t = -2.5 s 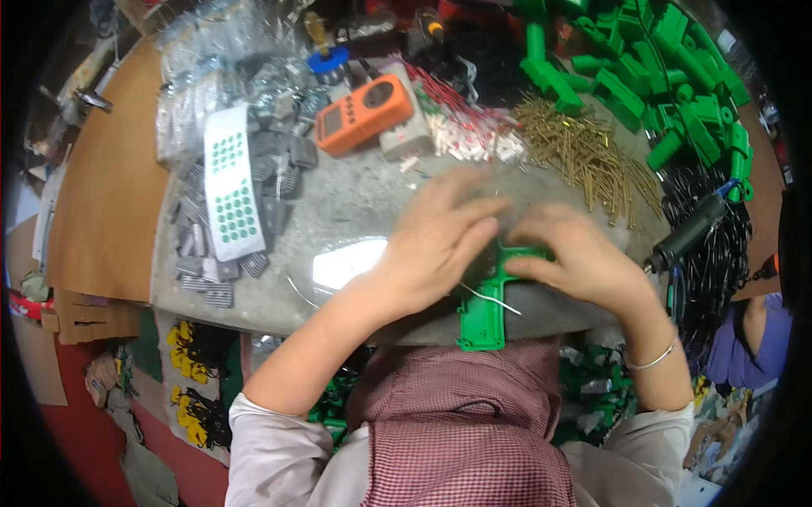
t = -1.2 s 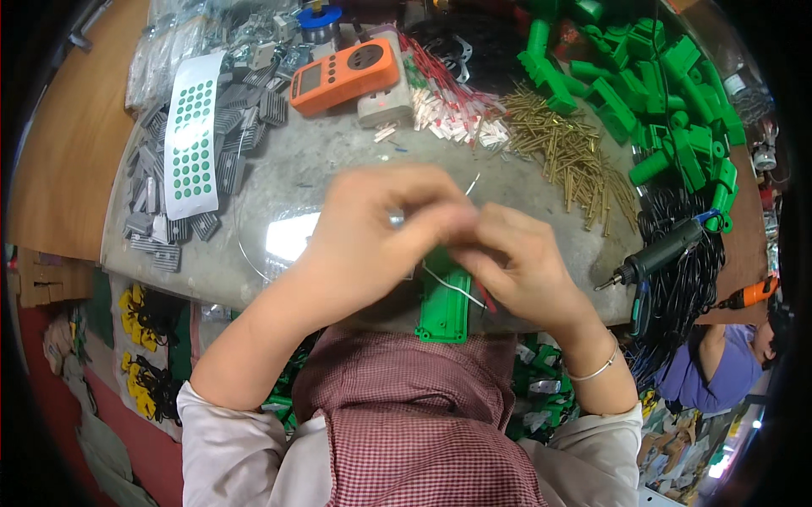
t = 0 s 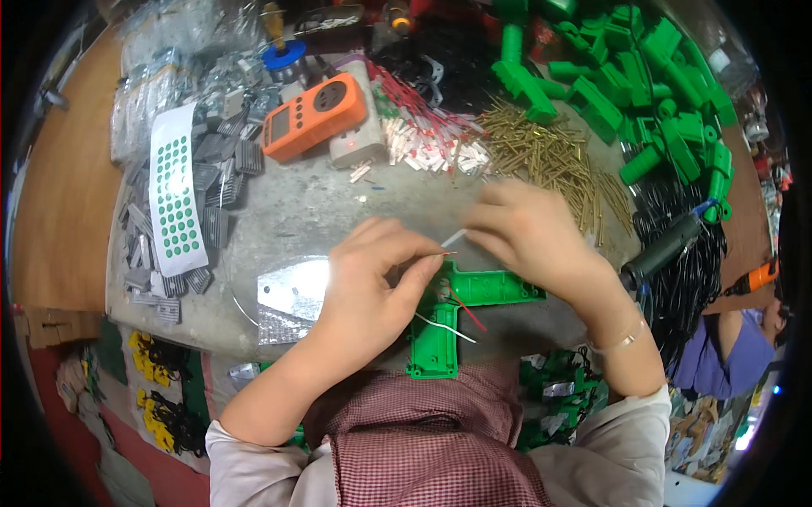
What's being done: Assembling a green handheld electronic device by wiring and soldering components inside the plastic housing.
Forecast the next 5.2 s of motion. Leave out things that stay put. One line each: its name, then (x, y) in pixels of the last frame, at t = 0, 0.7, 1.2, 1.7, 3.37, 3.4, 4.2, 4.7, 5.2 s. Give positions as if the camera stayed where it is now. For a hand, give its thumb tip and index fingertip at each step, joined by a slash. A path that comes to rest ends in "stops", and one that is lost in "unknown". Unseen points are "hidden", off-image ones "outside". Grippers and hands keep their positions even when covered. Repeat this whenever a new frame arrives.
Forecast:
red lead wire: (457, 298) (474, 310) (474, 309) (474, 308) (447, 238) (448, 237) (444, 251) (445, 246) (441, 242)
left hand: (431, 265)/(431, 258) (453, 270)/(452, 259) (448, 279)/(453, 264) (449, 277)/(457, 263) (441, 290)/(448, 280) (440, 292)/(449, 282) (456, 328)/(465, 318) (451, 322)/(464, 316) (441, 324)/(457, 315)
right hand: (482, 235)/(474, 221) (487, 269)/(489, 257) (482, 276)/(468, 278) (483, 269)/(485, 272) (500, 322)/(510, 314) (471, 339)/(482, 328) (487, 325)/(496, 325) (479, 325)/(482, 330) (474, 328)/(480, 324)

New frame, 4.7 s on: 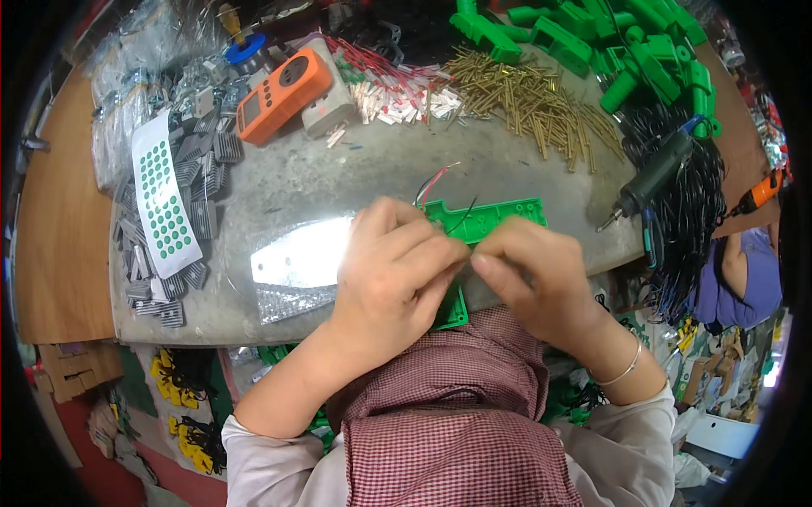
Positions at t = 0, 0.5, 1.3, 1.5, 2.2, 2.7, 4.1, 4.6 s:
green plastic housing with metal plate: (454, 231) (454, 231) (454, 231) (454, 231) (454, 231) (454, 231) (441, 243) (436, 244)
red lead wire: (429, 188) (425, 187) (408, 236) stops
gray finned heat sink: hidden hidden hidden hidden (341, 266) (403, 317) (423, 308) (425, 305)
left hand: (449, 264)/(460, 253) (441, 269)/(453, 254) (219, 166)/(227, 140) (213, 148)/(217, 131) (313, 271)/(292, 272) (420, 354)/(385, 300) (386, 345)/(385, 310) (374, 342)/(397, 322)
right hand: (478, 260)/(483, 267) (476, 268)/(481, 263) outside outside/(473, 506) outside (526, 246)/(529, 194) (487, 249)/(495, 209) (484, 250)/(489, 210)

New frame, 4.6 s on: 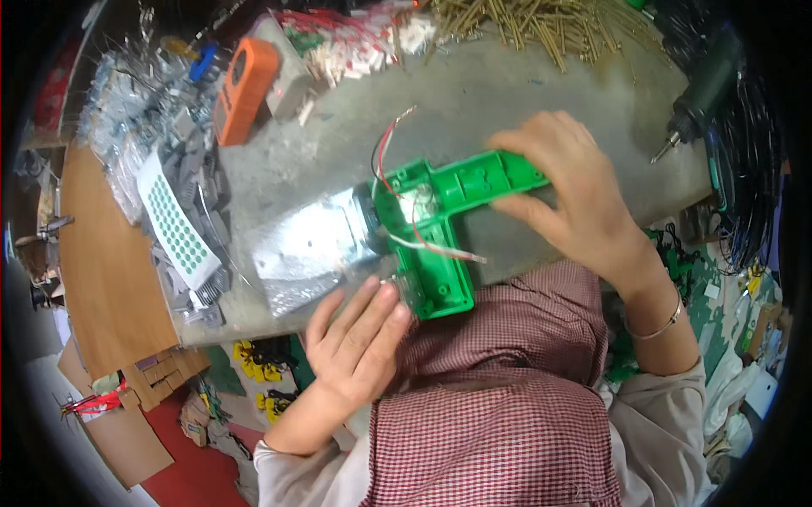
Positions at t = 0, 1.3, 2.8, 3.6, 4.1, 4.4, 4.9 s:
green plastic housing with metal plate: (426, 210) (395, 209) stops
gray finned heat sink: (406, 294) hidden (365, 294) stops
black power cord: hidden hidden (640, 218) (581, 198) stops
orange power meter on white power strip: (250, 91) (250, 91) (250, 91) (229, 52) (239, 45) (238, 44) (235, 52)
bunch of white insulating sleeves: (337, 61) (337, 61) (337, 61) (337, 61) (345, 101) (350, 125) (350, 123)
left hand: (385, 321)/(400, 303) (327, 253)/(310, 193) (487, 327)/(486, 299) (219, 83)/(211, 41) (227, 76)/(219, 35) (228, 77)/(219, 36) (227, 83)/(216, 40)

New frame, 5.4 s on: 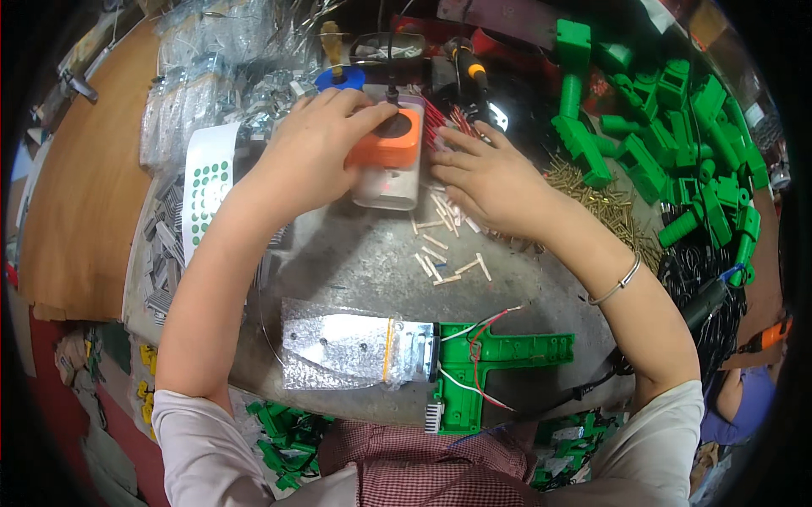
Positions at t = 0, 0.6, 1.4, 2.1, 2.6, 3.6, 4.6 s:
black power cord: (596, 380) (596, 380) (578, 393) (583, 392) (622, 388) (629, 397) (617, 395)
orange power meter on white power strip: (384, 143) (372, 156) stops
left hand: (340, 154)/(388, 109) (342, 172)/(387, 128) (409, 218)/(397, 217) (411, 221)/(407, 216) (444, 392)/(443, 383) (509, 415)/(519, 400) (496, 428)/(498, 422)
right hand: (450, 191)/(439, 170) (529, 245)/(511, 218) (494, 448)/(482, 435) (494, 436)/(490, 434) (533, 393)/(549, 378) (518, 419)/(539, 415) (502, 431)/(513, 425)

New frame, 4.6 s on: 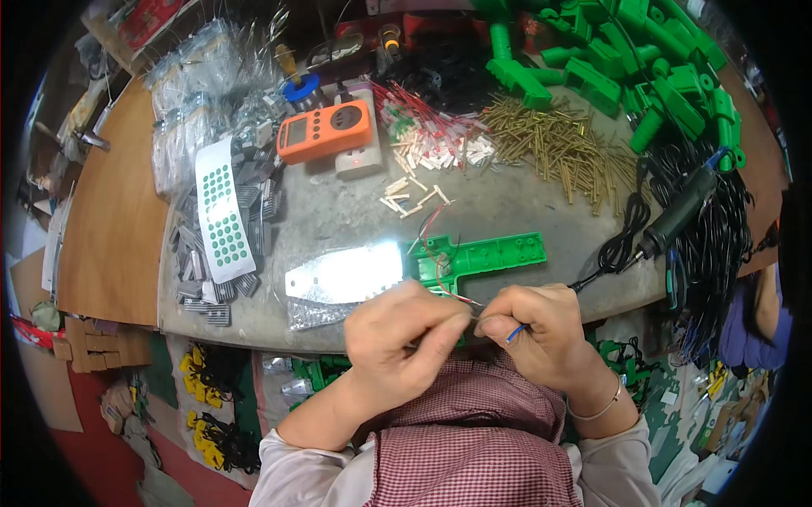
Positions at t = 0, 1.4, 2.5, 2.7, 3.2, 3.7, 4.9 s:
red lead wire: (431, 253) (431, 253) (431, 253) (431, 253) (431, 253) (414, 262) (407, 225)
black power cord: (593, 276) (588, 281) (594, 280) (584, 295) (592, 281) (582, 286) (564, 278)
left hand: (463, 321)/(462, 314) (456, 311)/(454, 299) (495, 340)/(494, 328) (458, 355)/(472, 342) (423, 316)/(420, 306) (420, 311)/(413, 280) (447, 291)/(444, 277)
right hand: (473, 327)/(486, 323) (476, 317)/(483, 315) (510, 340)/(519, 322) (493, 364)/(500, 342) (511, 326)/(521, 322) (494, 290)/(492, 290) (467, 278)/(472, 278)

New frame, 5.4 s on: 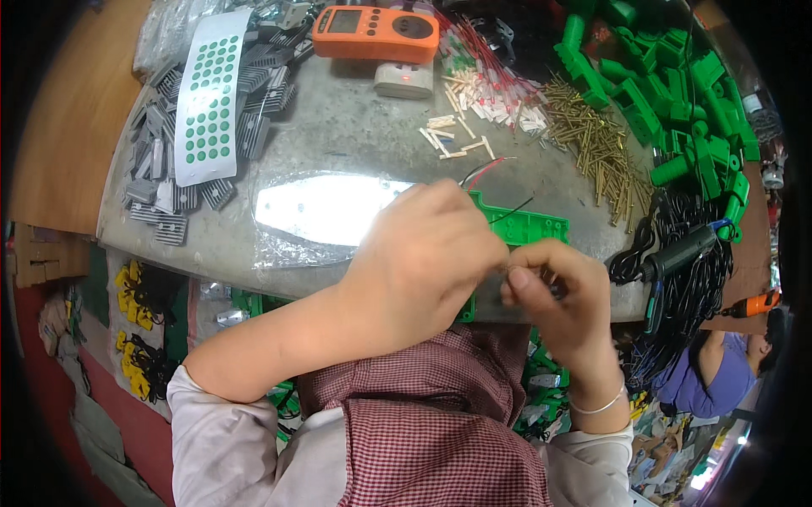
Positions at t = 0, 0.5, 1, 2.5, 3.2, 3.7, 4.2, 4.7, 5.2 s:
black power cord: (617, 276) (609, 274) (605, 280) (647, 257) (635, 270) (637, 271) (634, 267) (568, 282) (562, 283)
left hand: (478, 270)/(490, 262) (477, 277)/(491, 273) (473, 283)/(490, 275) (523, 260)/(525, 247) (516, 270)/(533, 254) (521, 270)/(529, 260) (514, 270)/(530, 258) (279, 268)/(273, 244) (297, 302)/(296, 285)
right hand: (516, 269)/(521, 252) (507, 277)/(515, 266) (493, 297)/(503, 286) (555, 259)/(562, 247) (547, 266)/(557, 262) (538, 274)/(556, 263) (538, 274)/(551, 266) (574, 244)/(573, 257) (569, 246)/(568, 260)

